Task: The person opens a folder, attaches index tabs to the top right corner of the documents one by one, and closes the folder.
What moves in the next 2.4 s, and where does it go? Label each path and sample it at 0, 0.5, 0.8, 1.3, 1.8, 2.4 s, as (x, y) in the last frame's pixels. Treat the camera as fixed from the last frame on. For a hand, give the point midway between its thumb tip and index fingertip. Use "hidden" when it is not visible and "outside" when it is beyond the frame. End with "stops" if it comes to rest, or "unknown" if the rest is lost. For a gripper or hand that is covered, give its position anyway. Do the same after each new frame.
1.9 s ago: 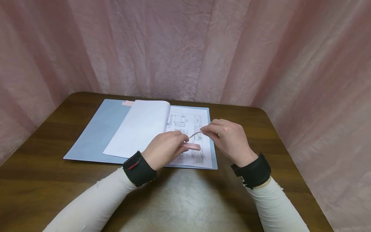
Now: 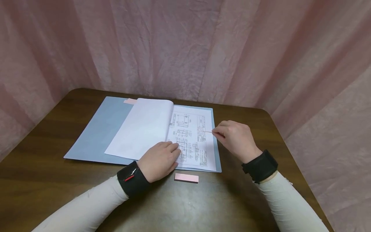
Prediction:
pink index tab: (208, 132) (212, 123) (211, 117) stops
right hand: (211, 134) (215, 123) (215, 117) (215, 113) (213, 115) (213, 116)

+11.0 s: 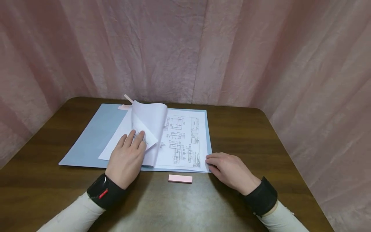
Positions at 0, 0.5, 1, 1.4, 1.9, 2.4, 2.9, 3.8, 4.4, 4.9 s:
pink index tab pad: (180, 179) (180, 179) (180, 179) (180, 179) (180, 179) (180, 179) (180, 179) (184, 179) (185, 178) (190, 156)
pink index tab: (129, 99) (124, 107) stops
white page with technical drawing: (147, 126) (137, 131) stops
left hand: (138, 148) (149, 148) (165, 152) (162, 152) (161, 151) (168, 154) (184, 174) (177, 178) (180, 175) (183, 159)

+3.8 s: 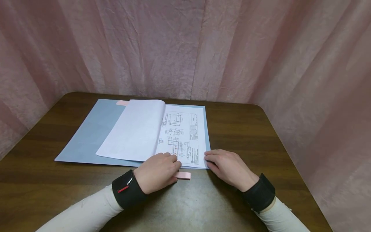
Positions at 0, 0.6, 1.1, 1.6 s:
pink index tab pad: (182, 175) (183, 174) (188, 153) (186, 136)
left hand: (175, 175) (178, 172) (182, 156) (181, 141)

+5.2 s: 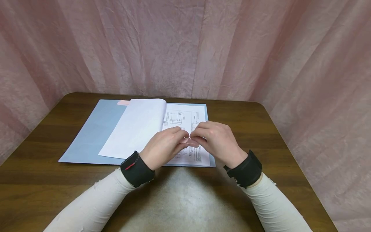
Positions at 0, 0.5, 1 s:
right hand: (190, 139) (191, 134) (196, 130)

